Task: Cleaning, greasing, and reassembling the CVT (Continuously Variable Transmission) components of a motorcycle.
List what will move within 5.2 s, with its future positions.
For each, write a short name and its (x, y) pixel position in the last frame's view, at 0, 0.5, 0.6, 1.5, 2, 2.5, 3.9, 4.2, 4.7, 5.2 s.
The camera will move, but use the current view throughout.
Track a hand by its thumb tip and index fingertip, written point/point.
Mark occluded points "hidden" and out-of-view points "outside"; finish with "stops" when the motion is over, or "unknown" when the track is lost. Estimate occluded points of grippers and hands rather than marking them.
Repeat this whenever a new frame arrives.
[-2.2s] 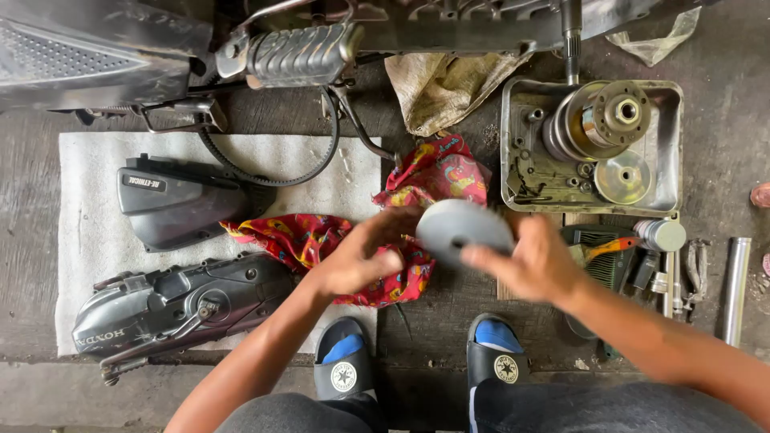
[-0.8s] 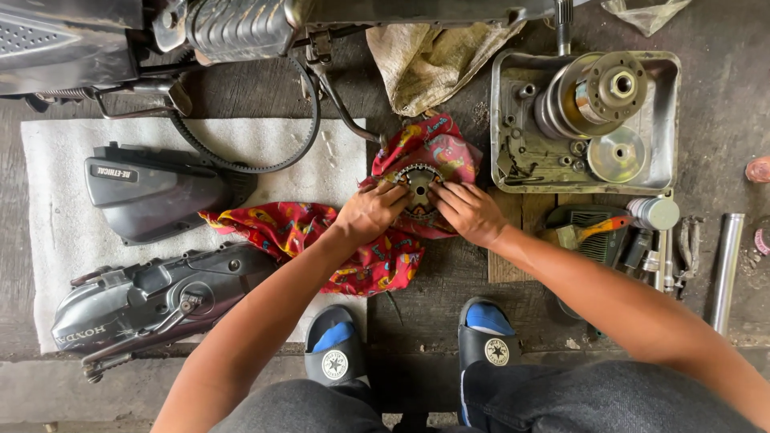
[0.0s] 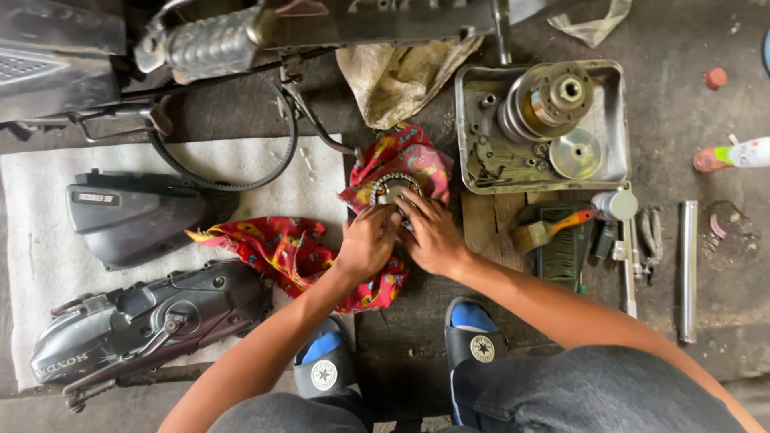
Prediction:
red patterned rag: (301, 256) (307, 268) (309, 266) (360, 294) (386, 319) (380, 286) (317, 313) (315, 342) (285, 311) (285, 311)
short steel sleeve bushing: hidden hidden hidden (418, 230) hidden hidden (359, 269) (357, 302) (438, 306) (423, 319)
left hand: (398, 219)/(397, 214) (373, 239)/(377, 238) (347, 230)/(356, 228) (357, 271)/(359, 263) (387, 247)/(393, 239) (340, 236)/(357, 220) (304, 257)/(323, 238) (313, 245)/(341, 265) (385, 376)/(371, 289) (388, 349)/(377, 337)
right hand: (405, 232)/(396, 198) (480, 121)/(474, 109) (510, 113)/(499, 104) (421, 240)/(409, 217) (397, 291)/(401, 282) (386, 258)/(391, 238) (381, 266)/(366, 259) (366, 313)/(358, 286) (452, 321)/(433, 273) (435, 338)/(442, 289)

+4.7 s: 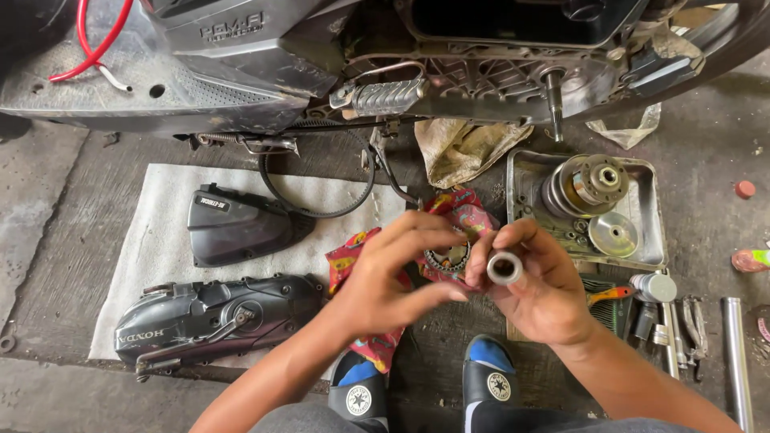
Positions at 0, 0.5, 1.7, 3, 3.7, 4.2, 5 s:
round finned variator pulley: (448, 253) (448, 253) hidden (446, 228) (432, 212) (453, 223) (457, 229)
short steel sleeve bushing: (504, 268) (498, 265) (477, 248) (477, 230) (489, 216) (471, 231) (466, 235)
left hand: (466, 302)/(463, 238) (471, 280)/(469, 263) (481, 264)/(479, 251) (438, 247)/(443, 227) (420, 227)/(419, 224) (445, 247)/(440, 236) (448, 252)/(443, 243)
right hand: (515, 278)/(502, 244) (501, 291)/(511, 251) (468, 268)/(492, 226) (482, 227)/(484, 219) (492, 220)/(496, 204) (474, 241)/(486, 229) (469, 248)/(474, 222)

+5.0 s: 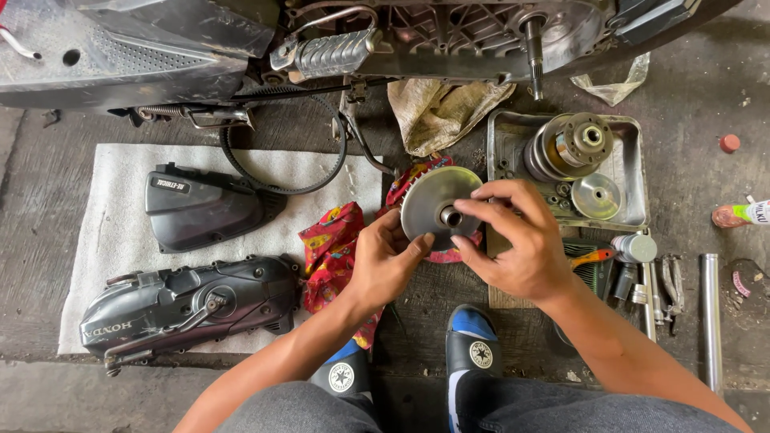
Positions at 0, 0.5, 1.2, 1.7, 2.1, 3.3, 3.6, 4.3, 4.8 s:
round finned variator pulley: (443, 209) (445, 208) (437, 200) (437, 201) (440, 202) (445, 208) (443, 207) (449, 217) (456, 240)
short steel sleeve bushing: (451, 216) (459, 222) (467, 219) (453, 215) (455, 216) (461, 220) (459, 216) (458, 227) (460, 257)
left hand: (433, 236)/(428, 226) (432, 243)/(421, 237) (426, 239)/(411, 210) (423, 240)/(412, 220) (424, 241)/(415, 224) (437, 235)/(431, 230) (434, 232)/(431, 223) (432, 247)/(423, 246) (425, 267)/(414, 258)
right hand: (455, 231)/(459, 202) (444, 229)/(462, 208) (452, 224)/(473, 210) (450, 229)/(471, 196) (453, 221)/(466, 208) (448, 223)/(470, 206) (457, 225)/(464, 201) (475, 221)/(483, 204) (471, 261)/(454, 231)

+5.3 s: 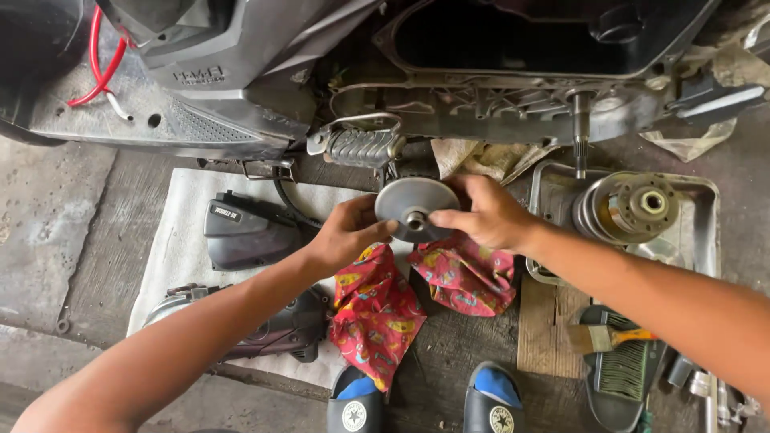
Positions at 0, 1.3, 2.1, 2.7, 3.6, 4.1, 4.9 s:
round finned variator pulley: (417, 209) (367, 103) (369, 96) (369, 94) (368, 97) (370, 109) (391, 110)
short steel sleeve bushing: (415, 221) (372, 120) (373, 111) hidden hidden hidden hidden
left hand: (396, 225)/(394, 214) (354, 148)/(365, 135) (357, 123)/(370, 124) (364, 128)/(378, 109) (374, 103)/(387, 106) (364, 100)/(378, 116) (413, 175)/(433, 200)
right hand: (424, 223)/(424, 203) (377, 120)/(384, 97) (387, 106)/(388, 80) (399, 98)/(414, 78) (403, 92)/(424, 69) (407, 137)/(425, 105) (449, 267)/(470, 270)

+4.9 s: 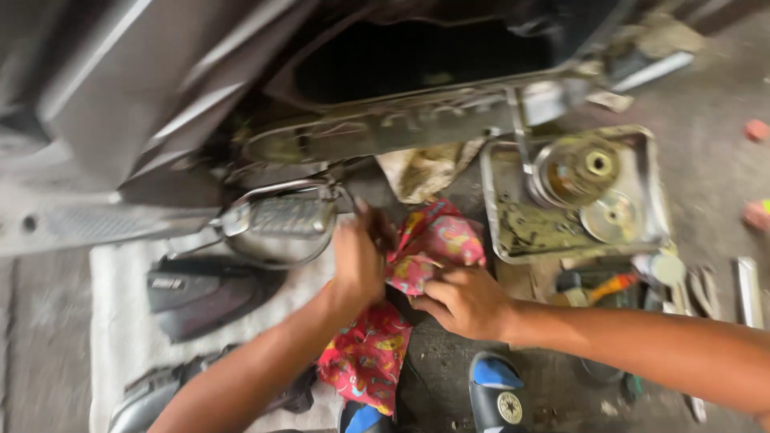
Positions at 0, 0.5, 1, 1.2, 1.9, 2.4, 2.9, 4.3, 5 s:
small teal grease jar: hidden outside outside outside (760, 298) (556, 342) (514, 380) (520, 385) (516, 389)
round grey jar lid: hidden outside outside outside (756, 290) (550, 331) (547, 394) (571, 352) (565, 339)
left hand: (355, 207)/(383, 230) (541, 307)/(561, 290) (520, 322)/(567, 326) (477, 317)/(477, 310) (465, 330)/(467, 288) (529, 329)/(499, 277) (504, 389)/(503, 341) (482, 383)/(502, 317) (508, 380)/(484, 314)
right hand: (414, 303)/(436, 300) (567, 284)/(535, 274) (661, 313)/(578, 318) outside (691, 292)/(720, 265) (516, 280)/(534, 280) (516, 381)/(487, 331) (558, 345)/(534, 293) (541, 363)/(561, 286)

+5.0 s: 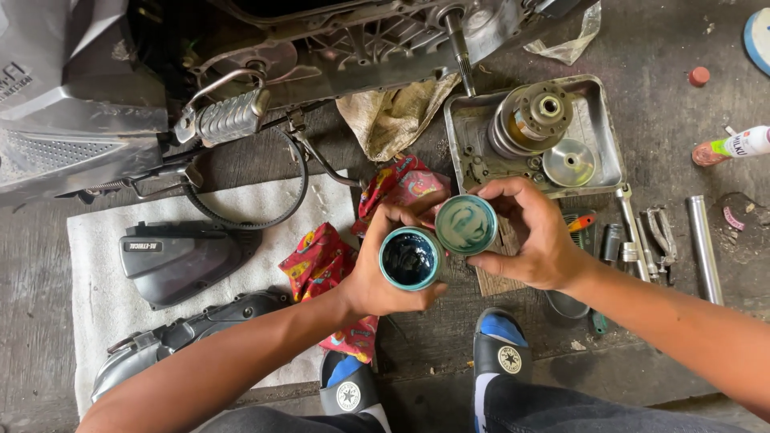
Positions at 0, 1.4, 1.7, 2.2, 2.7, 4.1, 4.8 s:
small teal grease jar: (409, 259) (426, 245) (421, 243) (424, 242) (418, 235) (396, 226) (400, 229)
round grey jar lid: (466, 225) (409, 200) stops
left hand: (437, 288)/(413, 231) (438, 273)/(417, 210) (436, 269)/(413, 207) (436, 268)/(415, 209) (431, 260)/(407, 201) (418, 256)/(397, 197) (423, 260)/(402, 201)
right hand: (467, 270)/(480, 197) (433, 336)/(423, 233) (437, 341)/(424, 236) (435, 343)/(430, 242) (520, 238)/(450, 236) (447, 117)/(450, 30) (446, 113)/(458, 10)

